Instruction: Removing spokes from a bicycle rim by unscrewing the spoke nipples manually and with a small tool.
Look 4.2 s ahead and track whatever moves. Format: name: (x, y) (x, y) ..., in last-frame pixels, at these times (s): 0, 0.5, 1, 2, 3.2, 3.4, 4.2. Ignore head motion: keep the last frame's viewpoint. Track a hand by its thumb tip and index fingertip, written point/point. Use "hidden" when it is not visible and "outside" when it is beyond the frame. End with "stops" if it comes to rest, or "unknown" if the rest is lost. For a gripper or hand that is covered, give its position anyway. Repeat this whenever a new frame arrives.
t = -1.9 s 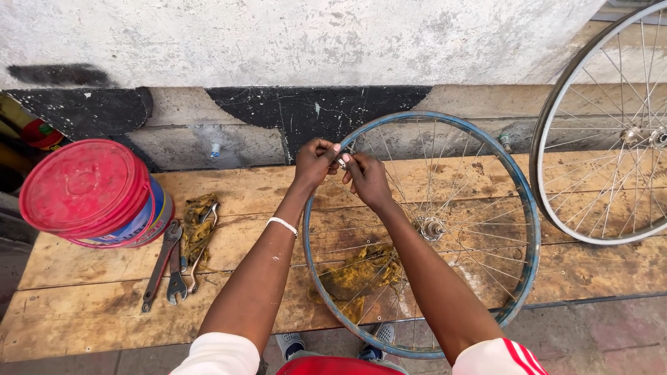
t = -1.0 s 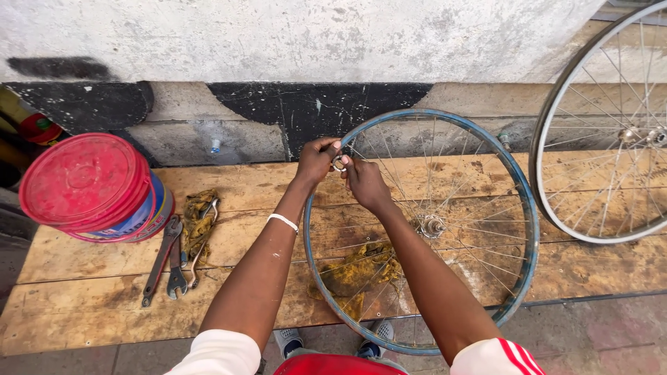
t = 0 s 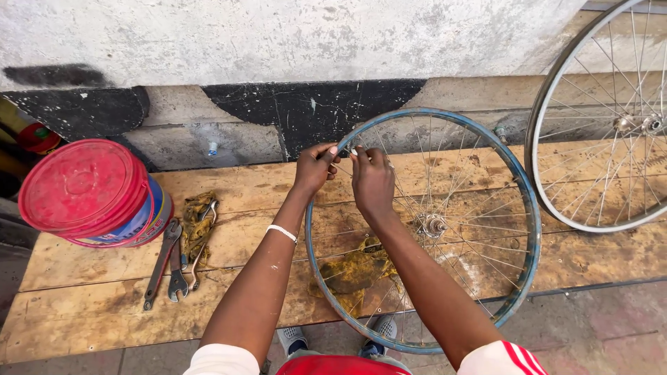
blue-rimmed bicycle wheel: (425, 228) (425, 232) (426, 233) (427, 232) (433, 207) (418, 213) (422, 206)
round metal spoke wrench: (352, 152) (348, 162) (347, 163) (346, 158) (388, 111) (387, 116) (393, 107)
left hand: (335, 150)/(339, 145) (331, 160)/(335, 154) (332, 162)/(337, 158) (336, 155)/(340, 155) (389, 102)/(387, 100) (392, 104)/(389, 103) (391, 94)/(390, 97)
right hand: (352, 157)/(356, 150) (343, 172)/(347, 163) (342, 171)/(347, 170) (344, 164)/(347, 165) (387, 125)/(386, 117) (392, 120)/(388, 117) (396, 111)/(393, 110)

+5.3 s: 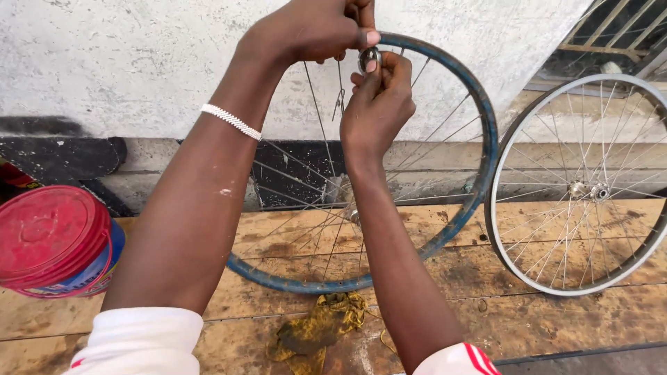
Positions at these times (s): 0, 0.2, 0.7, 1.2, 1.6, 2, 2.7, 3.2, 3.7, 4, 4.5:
blue-rimmed bicycle wheel: (352, 172) (341, 173) (349, 168) (355, 176) (349, 182) (359, 183) (358, 181) (352, 175) (357, 177) (358, 177) (363, 182)
round metal spoke wrench: (369, 60) (371, 65) (375, 69) (381, 76) (384, 76) (388, 73) (394, 70) (372, 67) (383, 70) (377, 71) (381, 80)
left hand: (374, 38)/(364, 47) (387, 40)/(368, 39) (392, 46)/(375, 43) (382, 67)/(377, 52) (391, 60)/(374, 51) (402, 66)/(379, 51) (402, 56)/(384, 46) (386, 53)/(368, 43) (384, 56)/(370, 45) (397, 59)/(372, 49) (405, 67)/(379, 59)
right hand: (379, 64)/(376, 62) (367, 63)/(383, 51) (365, 75)/(389, 55) (395, 79)/(401, 64) (378, 79)/(388, 68) (384, 77)/(378, 79) (388, 76)/(393, 71) (367, 71)/(374, 62) (370, 74)/(391, 64) (384, 80)/(372, 84) (368, 83)/(386, 73)

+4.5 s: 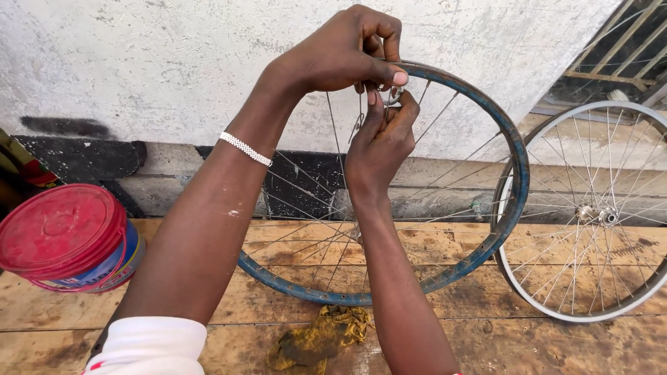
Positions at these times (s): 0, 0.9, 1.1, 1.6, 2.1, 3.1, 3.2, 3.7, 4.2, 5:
blue-rimmed bicycle wheel: (369, 189) (369, 194) (370, 196) (362, 198) (357, 198) (355, 195) (355, 195) (351, 193) stops
round metal spoke wrench: (390, 95) (392, 103) (391, 98) (386, 97) (389, 92) (383, 88) (383, 90) (376, 90) (373, 84) (386, 96)
left hand: (412, 84)/(389, 76) (413, 91)/(384, 73) (409, 89)/(386, 70) (407, 83)/(380, 74) (414, 73)/(383, 72) (404, 69)/(377, 71) (404, 71)/(378, 72) (396, 66)/(368, 68) (387, 65)/(363, 68) (377, 62)/(382, 69)
right hand: (378, 98)/(395, 89) (378, 103)/(403, 91) (368, 100)/(408, 89) (395, 101)/(379, 92) (404, 95)/(381, 95) (392, 93)/(375, 94) (395, 91)/(397, 84) (365, 95)/(390, 78) (368, 96)/(371, 85) (389, 99)/(378, 99)

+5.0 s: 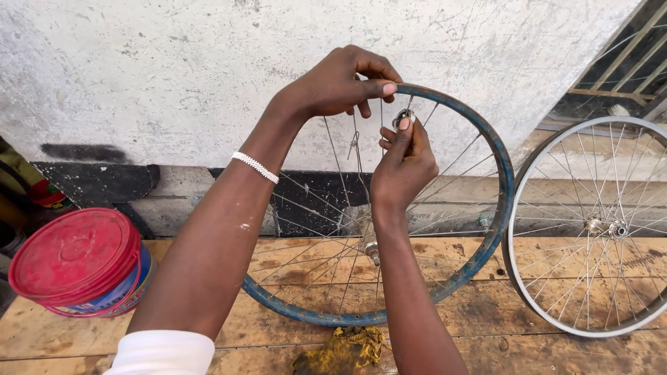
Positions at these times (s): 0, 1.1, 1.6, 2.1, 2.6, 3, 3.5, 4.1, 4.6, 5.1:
round metal spoke wrench: (404, 120) (395, 110) (399, 112) (396, 110) (395, 113) (394, 112) (392, 113) (395, 113) (399, 113) (401, 118)
left hand: (397, 90)/(399, 95) (385, 88)/(383, 94) (388, 90)/(385, 96) (386, 91)/(383, 97) (386, 93)/(381, 98) (385, 90)/(382, 96) (382, 89)/(383, 97) (387, 91)/(386, 99) (391, 90)/(389, 97) (390, 97)/(388, 103)
right hand: (408, 124)/(396, 122) (386, 115)/(401, 109) (383, 113)/(409, 104) (387, 114)/(396, 115) (402, 112)/(399, 116) (380, 112)/(388, 118) (399, 115)/(400, 117) (406, 114)/(402, 119) (398, 119)/(408, 119) (391, 125)/(410, 118)

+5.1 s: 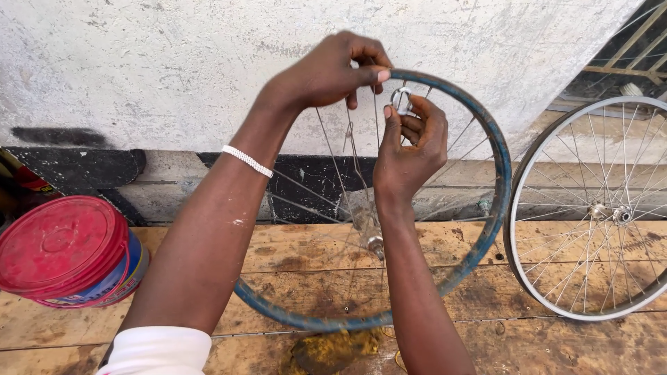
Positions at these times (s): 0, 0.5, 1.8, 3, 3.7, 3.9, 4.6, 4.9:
blue-rimmed bicycle wheel: (368, 203) (374, 218) (365, 210) (362, 219) stops
left hand: (390, 76)/(388, 83) (391, 87)/(393, 97) (420, 75)/(419, 84) (400, 104)/(408, 97) (404, 108)/(415, 99) (399, 107)/(406, 99) (390, 104)/(404, 98) (392, 106)/(397, 98)
right hand: (390, 108)/(412, 100) (395, 120)/(420, 109) (430, 101)/(437, 97) (416, 113)/(391, 113) (394, 116)/(419, 104) (415, 123)/(395, 121) (400, 123)/(409, 112) (416, 118)/(389, 111)

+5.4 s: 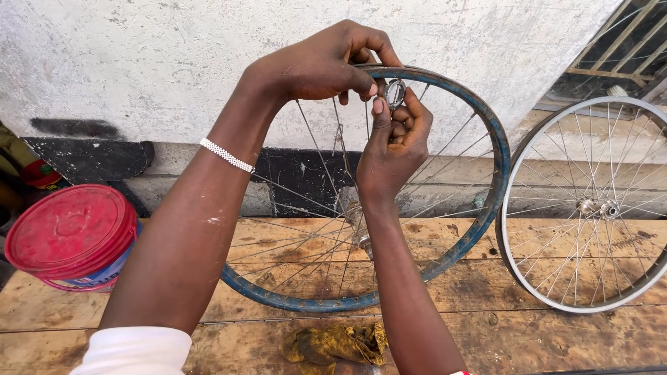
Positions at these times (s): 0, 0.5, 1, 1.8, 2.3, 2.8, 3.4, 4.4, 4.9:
blue-rimmed bicycle wheel: (360, 194) (359, 192) (358, 188) (367, 187) (364, 191) (361, 193) (362, 197) (353, 200) (349, 202)
round metal spoke wrench: (394, 93) (396, 92) (389, 89) (400, 91) (401, 92) (399, 93) (426, 107) (409, 104) (405, 102)
left hand: (374, 89)/(397, 84) (376, 86)/(398, 83) (372, 85)/(395, 79) (384, 88)/(403, 82) (376, 89)/(402, 83) (374, 90)/(398, 85) (378, 94)/(403, 85) (365, 99)/(386, 84) (360, 100)/(378, 85)
right hand: (382, 104)/(408, 91) (408, 98)/(399, 93) (386, 96)/(400, 86) (382, 95)/(397, 96) (411, 95)/(419, 94) (410, 94)/(389, 96) (430, 113)/(422, 107) (397, 111)/(407, 107) (407, 106)/(409, 104)

